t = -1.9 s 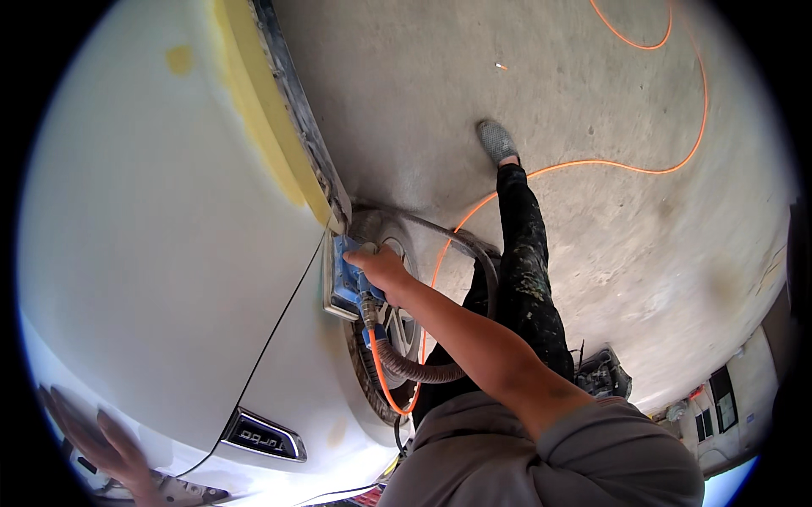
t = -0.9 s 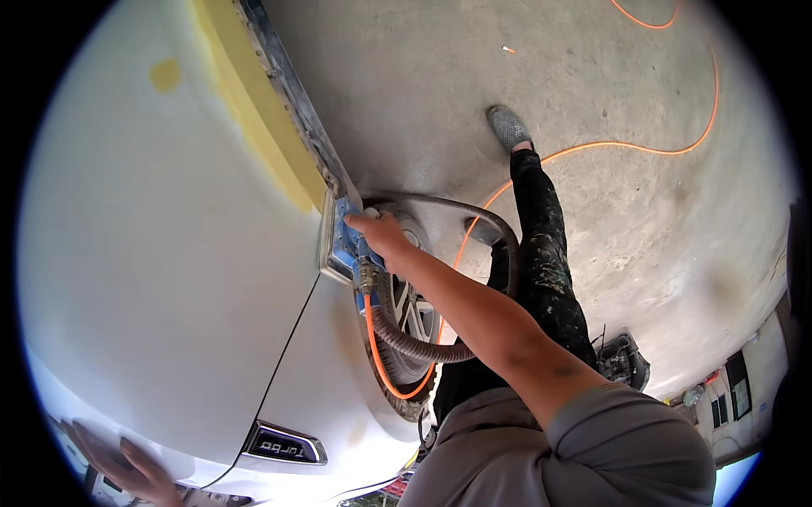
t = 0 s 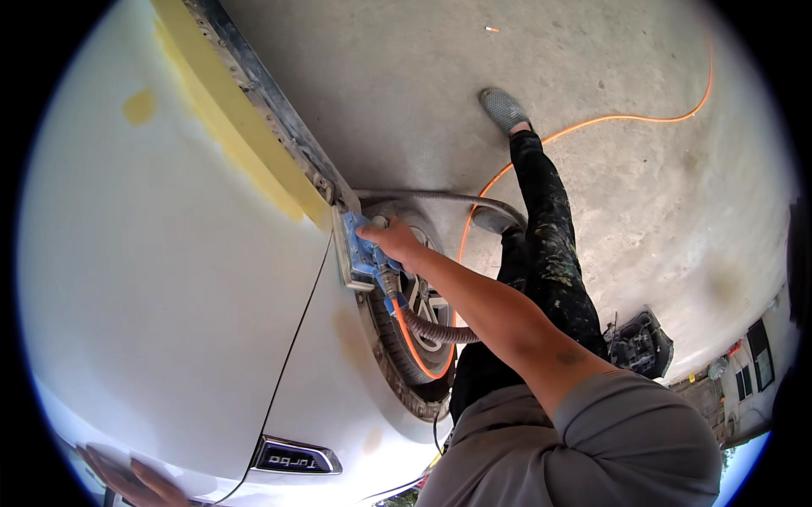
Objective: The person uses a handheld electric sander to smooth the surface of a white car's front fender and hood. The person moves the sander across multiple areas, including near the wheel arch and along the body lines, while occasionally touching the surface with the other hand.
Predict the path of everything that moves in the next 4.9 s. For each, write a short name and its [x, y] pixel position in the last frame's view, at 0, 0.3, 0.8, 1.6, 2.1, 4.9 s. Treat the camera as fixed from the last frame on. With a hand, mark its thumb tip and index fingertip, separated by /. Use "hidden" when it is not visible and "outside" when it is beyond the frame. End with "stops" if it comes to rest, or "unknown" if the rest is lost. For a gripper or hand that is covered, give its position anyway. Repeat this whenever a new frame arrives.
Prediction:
blue handheld sander with attached hoses: [359, 250] [359, 258] [362, 281] [346, 257] [346, 225] [361, 281]
right hand: [358, 232]/[375, 230] [359, 244]/[375, 239] [361, 269]/[379, 258] [347, 243]/[371, 227] [346, 208]/[363, 202] [362, 268]/[379, 262]

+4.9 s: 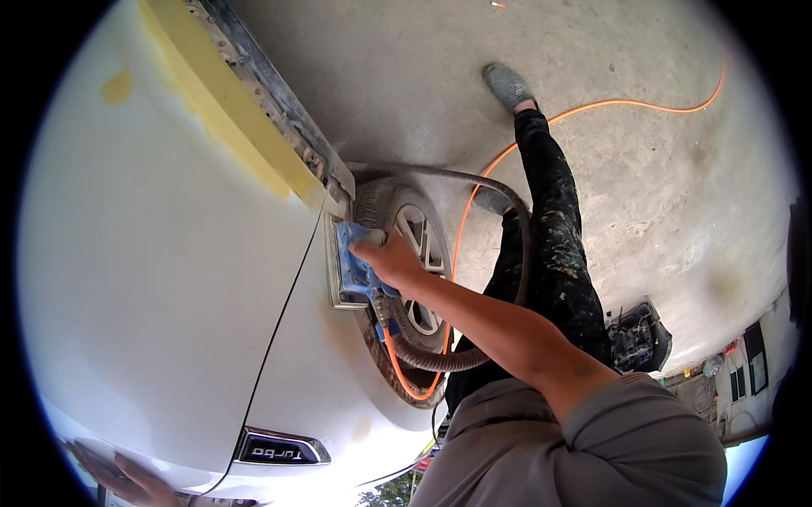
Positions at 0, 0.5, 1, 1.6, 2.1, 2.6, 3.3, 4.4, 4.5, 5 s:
blue handheld sander with attached hoses: [353, 261] [353, 232] [352, 212] [427, 205] [401, 458] [396, 481] [400, 458] stops
right hand: [353, 247]/[372, 241] [353, 215]/[370, 212] [352, 194]/[357, 194] [449, 204]/[437, 172] [428, 481]/[382, 457] [399, 486]/[376, 484] [404, 460]/[390, 458] [397, 466]/[389, 470] [395, 463]/[387, 467] [396, 464]/[395, 470]

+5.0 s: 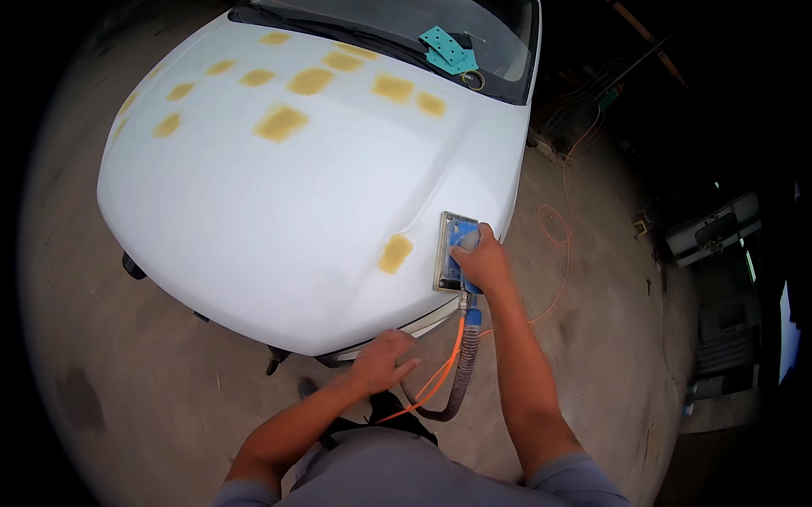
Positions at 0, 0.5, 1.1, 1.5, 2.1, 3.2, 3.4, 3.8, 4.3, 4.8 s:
blue handheld sander with attached hoses: [459, 252] [452, 262] [457, 263] [450, 275] [462, 257] [455, 232] [454, 234] [461, 257] [461, 237] [441, 229]
left hand: [415, 362]/[412, 342] [265, 204]/[248, 184] [264, 205]/[251, 186] [259, 204]/[246, 186] [258, 203]/[247, 185] [455, 257]/[445, 209] [446, 249]/[440, 216] [460, 274]/[444, 250] [461, 253]/[445, 230] [445, 246]/[423, 223]
right hand: [453, 252]/[481, 229] [447, 263]/[479, 244] [455, 255]/[487, 241] [452, 272]/[481, 252] [460, 254]/[488, 237] [452, 216]/[456, 248] [467, 244]/[469, 273] [483, 377]/[487, 388] [508, 294]/[504, 300] [474, 163]/[476, 166]

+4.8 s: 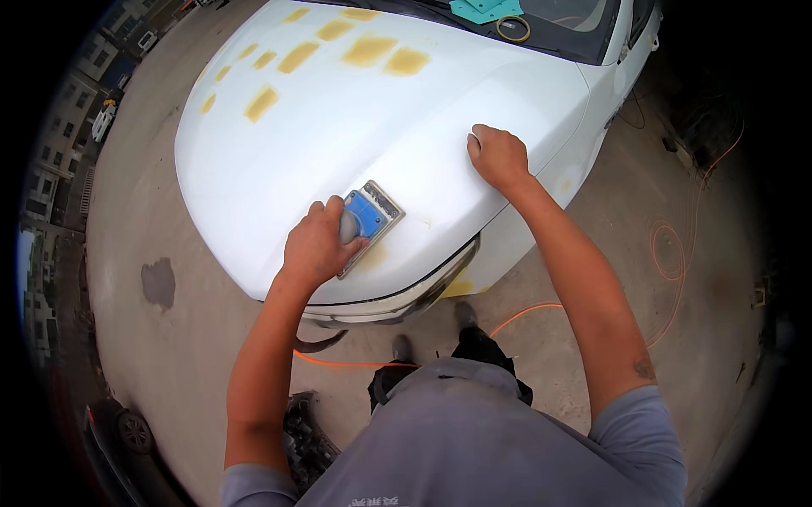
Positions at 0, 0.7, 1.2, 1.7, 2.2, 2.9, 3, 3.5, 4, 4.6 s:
blue handheld sander with attached hoses: [364, 222] [378, 267] [377, 254] [371, 236] [367, 240] [367, 244] [388, 259] [339, 270] [359, 242] [341, 256]
left hand: [360, 242]/[337, 212] [371, 297]/[347, 268] [371, 290]/[349, 256] [366, 267]/[344, 237] [364, 269]/[340, 238] [365, 271]/[342, 243] [382, 293]/[360, 262] [337, 297]/[313, 268] [352, 273]/[330, 244] [338, 286]/[314, 256]

